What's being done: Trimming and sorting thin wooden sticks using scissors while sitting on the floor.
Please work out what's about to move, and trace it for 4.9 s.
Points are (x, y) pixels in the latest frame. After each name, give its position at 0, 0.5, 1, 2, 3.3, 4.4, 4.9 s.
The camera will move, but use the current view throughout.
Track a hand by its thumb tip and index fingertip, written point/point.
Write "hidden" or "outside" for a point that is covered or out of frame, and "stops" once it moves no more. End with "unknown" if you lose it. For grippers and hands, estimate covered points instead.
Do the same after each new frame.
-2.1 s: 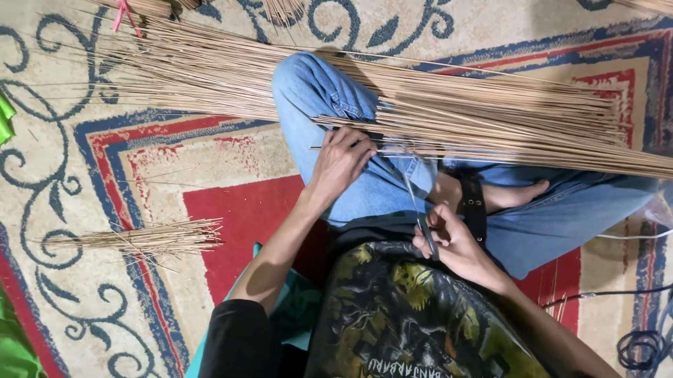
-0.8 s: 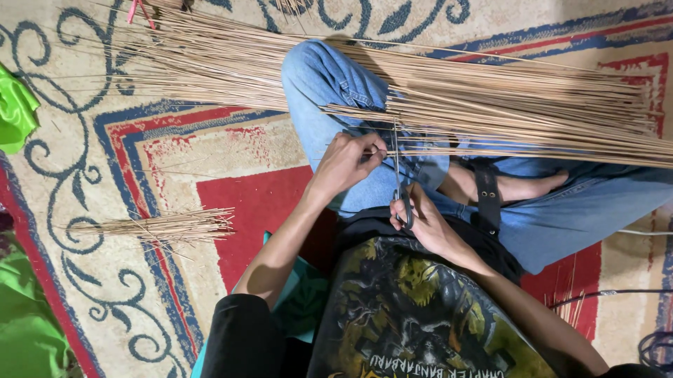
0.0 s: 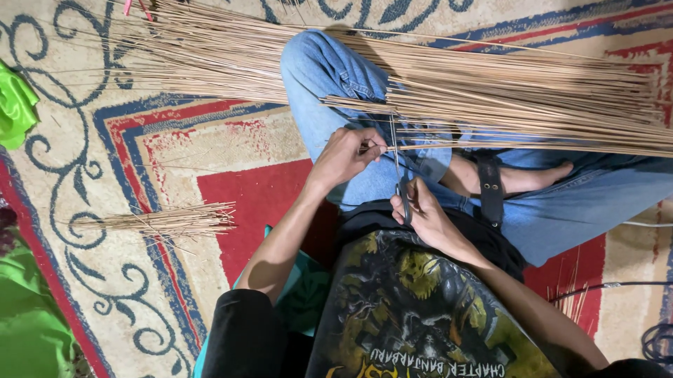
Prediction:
black-handled scissors: (400, 176) (396, 183) (400, 193) outside outside stops
bundle of long thin sticks: (515, 122) (516, 123) (404, 68) stops
few short stick pieces: hidden hidden (380, 143) (320, 30) outside hidden hidden
left hand: (381, 152)/(385, 150) (379, 154)/(383, 153) (373, 148)/(379, 145) (320, 38)/(325, 30) outside outside outside
right hand: (394, 197)/(405, 199) (390, 206)/(407, 204) (395, 211)/(402, 211) (413, 27)/(415, 22) outside outside outside

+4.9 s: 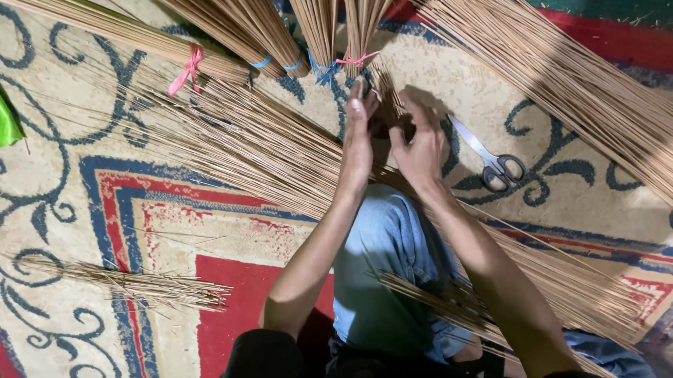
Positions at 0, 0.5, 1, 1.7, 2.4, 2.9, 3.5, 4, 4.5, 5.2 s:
bundle of long thin sticks: (478, 320) (478, 320) (478, 320) (478, 320) (478, 320) (478, 320) (478, 320) (478, 320) (478, 320) (585, 365)
left hand: (354, 98)/(358, 79) (359, 115)/(360, 101) (355, 103)/(353, 79) (383, 106)/(366, 77) (377, 96)/(363, 82) (373, 105)/(372, 92) (380, 110)/(372, 95) (382, 118)/(381, 105) (370, 150)/(363, 127) (516, 345)/(524, 323)
right hand: (399, 127)/(403, 96) (394, 146)/(390, 118) (415, 149)/(410, 114) (425, 159)/(427, 152) (399, 143)/(398, 131) (427, 156)/(422, 155) (421, 114)/(417, 107) (420, 127)/(408, 101) (423, 165)/(412, 144) outside/(567, 350)

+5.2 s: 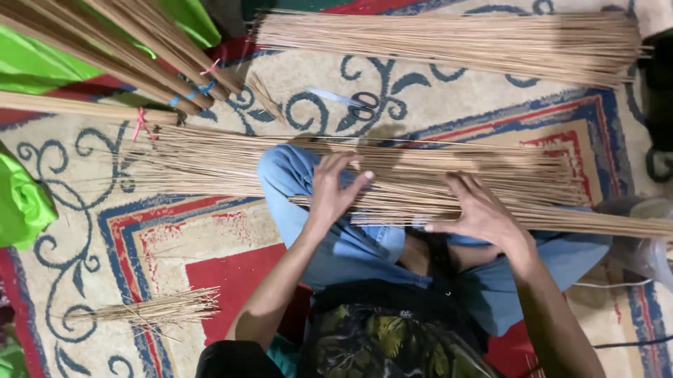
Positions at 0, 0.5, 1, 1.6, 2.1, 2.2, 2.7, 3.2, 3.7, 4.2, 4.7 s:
bundle of long thin sticks: (515, 213) (527, 220) (530, 212) (498, 208) (481, 206) (475, 205) (469, 204) (471, 210) (480, 216) (485, 220) (488, 225)
left hand: (372, 177)/(365, 157) (407, 214)/(395, 206) (411, 212)/(407, 201) (375, 207)/(367, 208) (358, 206)/(348, 207) (354, 208)/(342, 208) (354, 208)/(355, 206) (354, 210)/(352, 210) (352, 213)/(345, 209) (352, 217)/(343, 213) (353, 224)/(345, 221)
right hand: (430, 229)/(441, 180) (463, 213)/(465, 204) (476, 213)/(478, 206) (434, 213)/(439, 209) (380, 214)/(390, 199) (379, 223)/(387, 200) (377, 207)/(383, 203) (367, 215)/(379, 202) (391, 233)/(402, 223) (404, 248)/(392, 211) (415, 258)/(401, 229)

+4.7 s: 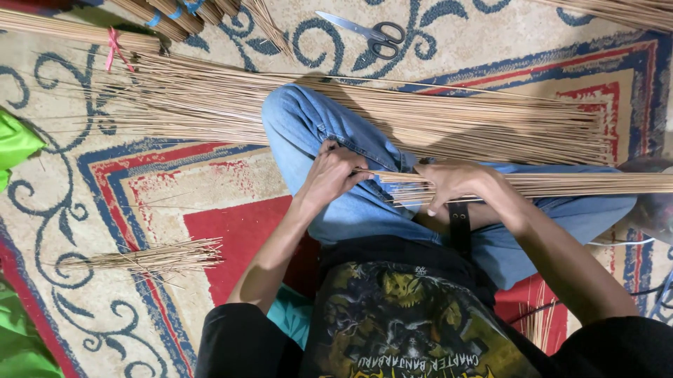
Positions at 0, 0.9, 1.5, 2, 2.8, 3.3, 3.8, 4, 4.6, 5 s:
bundle of long thin sticks: (517, 185) (521, 166) (517, 160) (512, 154) (500, 161) (505, 159) (508, 158) (506, 158) stops
left hand: (370, 179)/(362, 174) (372, 180)/(369, 160) (388, 174)/(388, 172) (374, 168)/(369, 165) (351, 175)/(344, 166) (369, 170)/(365, 159) (366, 163)/(365, 158) (355, 157)/(355, 154) (350, 150)/(352, 147) (353, 150)/(354, 148)
right hand: (433, 215)/(418, 184) (414, 186)/(445, 176) (410, 183)/(436, 178) (408, 173)/(424, 168) (384, 179)/(387, 163) (406, 185)/(391, 143) (386, 186)/(398, 180) (386, 185)/(392, 181) (397, 182)/(402, 181) (388, 183)/(389, 177)

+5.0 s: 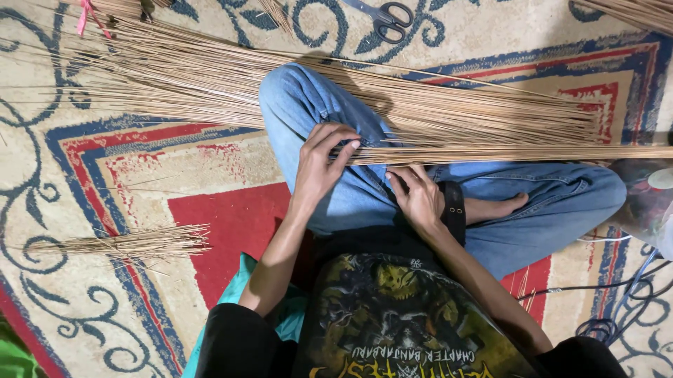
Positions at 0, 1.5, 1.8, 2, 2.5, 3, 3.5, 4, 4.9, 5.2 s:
black-handled scissors: (379, 15) (379, 15) (379, 15) (375, 11) (400, 50) (421, 169) (409, 199) (411, 208) (388, 205) (378, 194)
bundle of long thin sticks: (505, 153) (492, 140) (492, 140) (492, 140) (492, 140) (492, 152) (494, 155) (499, 154) (491, 154) (491, 153)
small pile of short sticks: (276, 15) outside (266, 3) stops
left hand: (359, 142)/(360, 139) outside outside (262, 3)/outside (330, 28)/(332, 23) (371, 159)/(367, 151) (363, 169)/(360, 166) (369, 169)/(367, 160) (368, 172)/(367, 165) (370, 173)/(366, 171)
right hand: (388, 175)/(389, 169) outside outside (383, 7)/outside (398, 60)/(403, 48) (442, 190)/(412, 185) (428, 215)/(408, 205) (430, 226)/(412, 212) (402, 215)/(389, 231) (393, 208)/(377, 219)

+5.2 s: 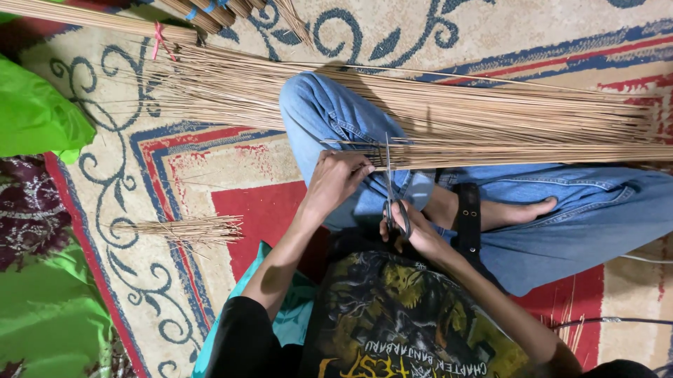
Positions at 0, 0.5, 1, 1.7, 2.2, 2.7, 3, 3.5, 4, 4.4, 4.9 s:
black-handled scissors: (390, 194) (393, 195) (483, 188) (454, 145) (454, 148) (415, 208) (415, 208) (428, 212) (401, 189) (389, 178) (392, 182)
bundle of long thin sticks: (510, 154) (512, 155) (508, 157) (523, 159) (514, 156) (525, 153) (522, 154) (510, 158) (507, 155) stops
left hand: (372, 170)/(371, 168) (371, 169)/(372, 168) (368, 173)/(365, 171) (366, 146)/(361, 146) (367, 145)/(364, 145) (369, 151)/(371, 149) (369, 152)/(371, 150) (371, 170)/(367, 166) (370, 154)/(367, 160) (368, 157)/(365, 157) (366, 164)/(365, 160)
right hand: (394, 205)/(383, 217) (397, 204)/(386, 217) (501, 209)/(469, 203) (458, 158)/(445, 162) (458, 161)/(446, 166) (425, 211)/(419, 232) (423, 219)/(418, 238) (437, 223)/(435, 236) (406, 200)/(401, 216) (391, 186)/(389, 205) (397, 188)/(391, 206)

